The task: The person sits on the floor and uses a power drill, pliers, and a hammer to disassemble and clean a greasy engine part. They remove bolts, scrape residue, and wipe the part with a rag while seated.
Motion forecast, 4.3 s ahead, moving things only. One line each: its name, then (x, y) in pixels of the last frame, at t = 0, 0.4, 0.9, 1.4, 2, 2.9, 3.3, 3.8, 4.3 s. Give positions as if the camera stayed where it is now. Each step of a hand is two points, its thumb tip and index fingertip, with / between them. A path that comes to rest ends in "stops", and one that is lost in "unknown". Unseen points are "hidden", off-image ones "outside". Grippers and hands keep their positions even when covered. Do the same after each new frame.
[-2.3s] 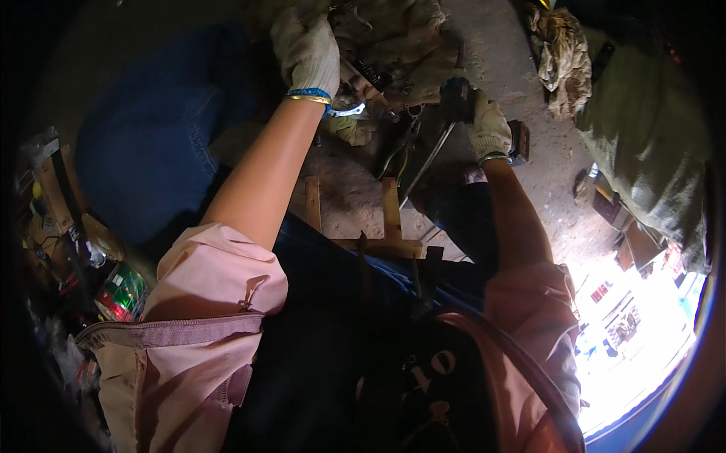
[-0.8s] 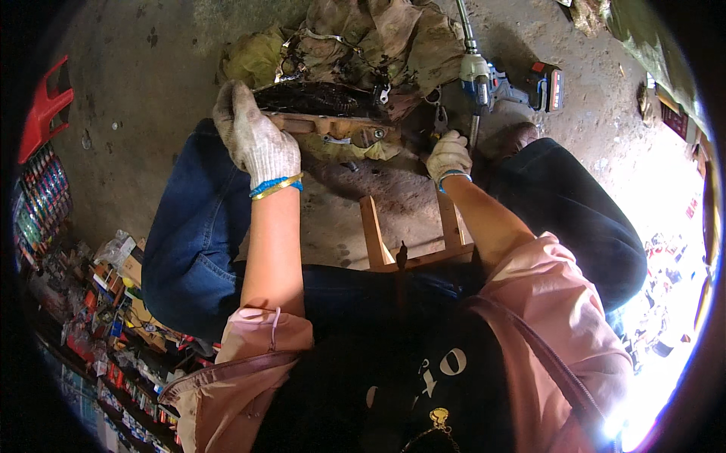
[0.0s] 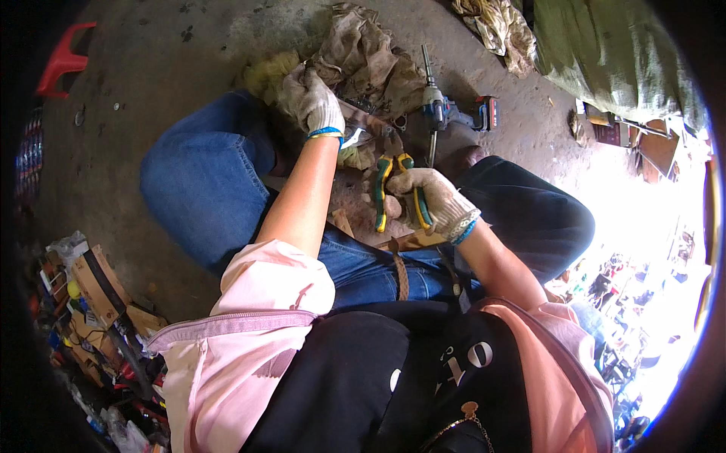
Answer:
yellow and green pliers: (396, 168) (382, 167) (398, 165) (393, 177) (395, 158) (402, 164) (408, 159) (404, 161) (389, 159)
greasy metal engine cover: (354, 116) (351, 118) (347, 125) (344, 129) (344, 122) (360, 125) (375, 123) (351, 114) (355, 119)
left hand: (309, 69)/(303, 71) (304, 75)/(297, 76) (306, 83)/(294, 79) (309, 79)/(311, 100) (298, 74)/(286, 68) (330, 71)/(324, 68) (352, 73)/(348, 60) (305, 82)/(291, 72) (306, 59)/(310, 65)
right hand: (397, 179)/(387, 181) (382, 172)/(371, 175) (404, 147)/(374, 158) (391, 169)/(375, 181) (392, 179)/(404, 182) (400, 196)/(396, 188) (426, 165)/(425, 136) (411, 192)/(400, 184) (401, 192)/(385, 178)

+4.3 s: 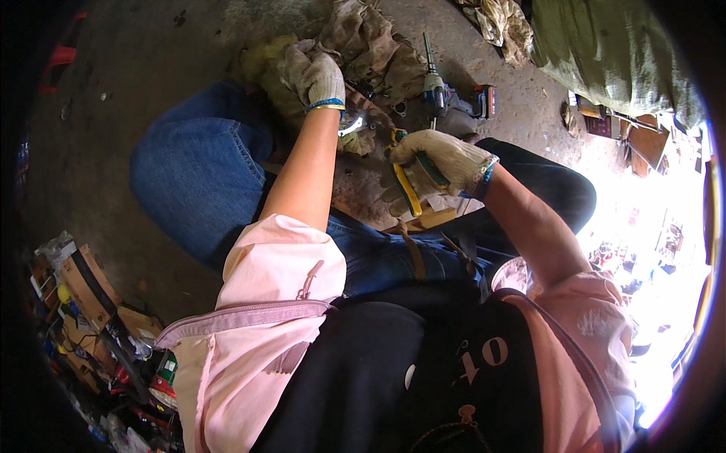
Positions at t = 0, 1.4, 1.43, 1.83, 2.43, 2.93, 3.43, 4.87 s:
yellow and green pliers: (398, 143) (392, 146) (392, 146) (408, 153) (412, 148) (405, 148) (405, 144) (403, 153)
greasy metal engine cover: (355, 104) (355, 103) (355, 103) (365, 107) (352, 104) (359, 108) (370, 113) (367, 118)
left hand: (307, 42)/(310, 49) (300, 49)/(305, 58) (302, 48)/(307, 57) (315, 48)/(315, 53) (304, 50)/(306, 56) (317, 45)/(315, 46) (340, 54)/(331, 44) (331, 49)/(328, 45)
right hand: (409, 177)/(393, 162) (393, 150)/(387, 161) (392, 149)/(387, 160) (394, 153)/(393, 160) (421, 167)/(415, 169) (422, 175)/(410, 167) (405, 164)/(408, 166) (400, 161)/(387, 160)

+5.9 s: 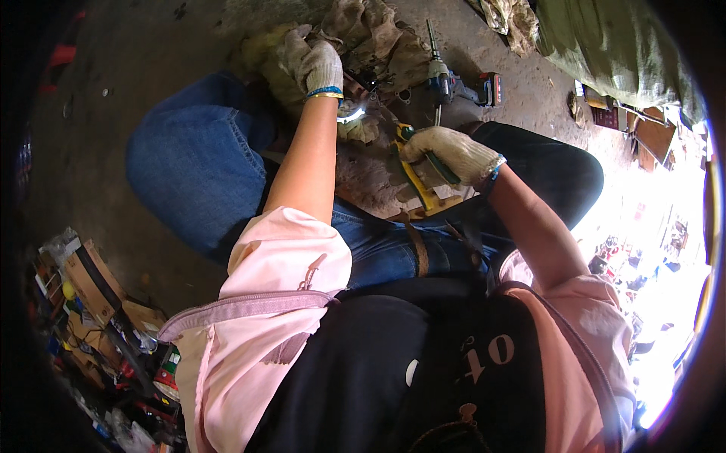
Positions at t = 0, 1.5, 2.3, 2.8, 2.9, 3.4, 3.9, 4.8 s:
yellow and green pliers: (405, 139) (387, 149) (393, 159) (401, 149) (399, 155) (392, 158) (398, 159) (409, 156)
greasy metal engine cover: (354, 92) (335, 98) (320, 105) (328, 97) (330, 95) (324, 94) (321, 99) (351, 95)
left hand: (304, 29)/(305, 41) (289, 64)/(282, 58) (277, 109)/(257, 97) (294, 97)/(274, 82) (299, 94)/(280, 77) (295, 87)/(288, 72) (283, 87)/(266, 71) (312, 82)/(290, 76)
right hand: (414, 157)/(407, 159) (404, 174)/(391, 166) (409, 186)/(402, 188) (399, 167)/(391, 168) (402, 173)/(397, 180) (412, 177)/(406, 154) (410, 186)/(401, 187) (410, 165)/(405, 172)

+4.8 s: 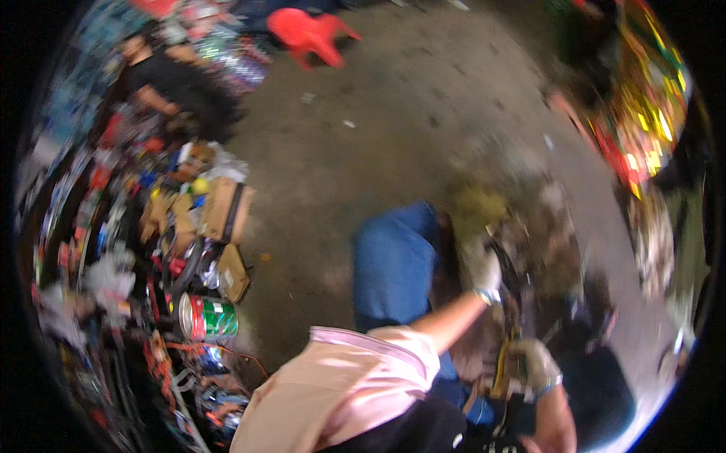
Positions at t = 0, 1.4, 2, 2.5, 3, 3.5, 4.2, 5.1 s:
yellow and green pliers: (513, 343) (518, 350) (524, 348) (514, 350) (539, 343) (541, 349) (533, 334) (530, 337)
greasy metal engine cover: (508, 277) (516, 290) (520, 291) (520, 300) (521, 300) (521, 292) (506, 283) (507, 279)
left hand: (491, 251)/(480, 236) (521, 291)/(521, 242) (515, 300)/(524, 266) (516, 285)/(523, 267) (507, 291)/(515, 284) (512, 284)/(510, 280) (487, 273)/(500, 268) (486, 271)/(500, 264)
right hand: (508, 350)/(502, 353) (515, 334)/(509, 338) (521, 339)/(519, 341) (521, 339)/(513, 341) (544, 356)/(554, 343) (534, 362)/(531, 363) (537, 336)/(518, 335) (524, 344)/(519, 349)

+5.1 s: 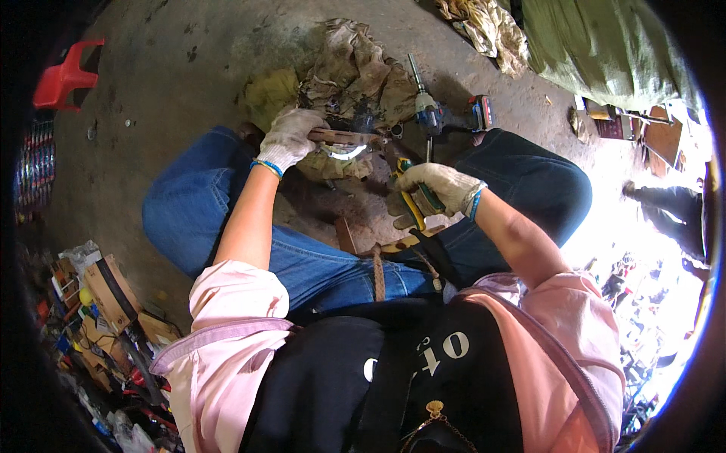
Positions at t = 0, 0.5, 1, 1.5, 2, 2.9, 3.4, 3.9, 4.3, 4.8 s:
left hand: (313, 145)/(323, 129) (311, 142)/(316, 125) (307, 146)/(312, 130) (315, 144)/(320, 130) (307, 153)/(317, 140) (308, 153)/(318, 144) stops
right hand: (403, 183)/(403, 190) (399, 173)/(394, 178) (399, 167)/(386, 182) (411, 201)/(421, 190) (389, 197)/(389, 191) (391, 198)/(391, 192) (387, 198)/(387, 189) (393, 197)/(391, 193) (383, 197)/(384, 187) (390, 195)/(388, 190)

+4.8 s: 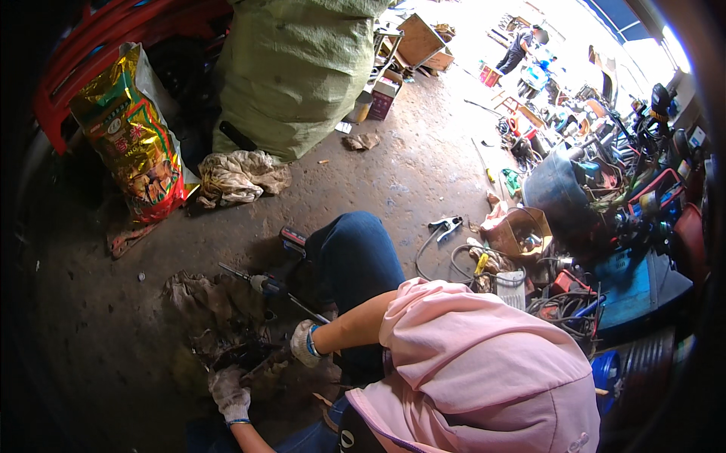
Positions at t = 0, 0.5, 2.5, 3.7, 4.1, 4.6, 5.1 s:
yellow and green pliers: hidden hidden (289, 359) (268, 346) (301, 344) (283, 330) (284, 343)
greasy metal engine cover: (246, 359) hidden (247, 375) (238, 363) (256, 362) (244, 358) (246, 358)
left hand: (245, 383)/(243, 376) (235, 384)/(229, 369) (234, 388)/(230, 375) (232, 379)/(225, 369) (243, 374)/(243, 366) (233, 372)/(231, 363) (233, 373)/(222, 359)
right hand: (310, 356)/(308, 353) (313, 353)/(312, 348) (301, 361)/(303, 355) (273, 346)/(275, 357) (316, 343)/(310, 330) (299, 325)/(294, 313) (297, 350)/(302, 356)

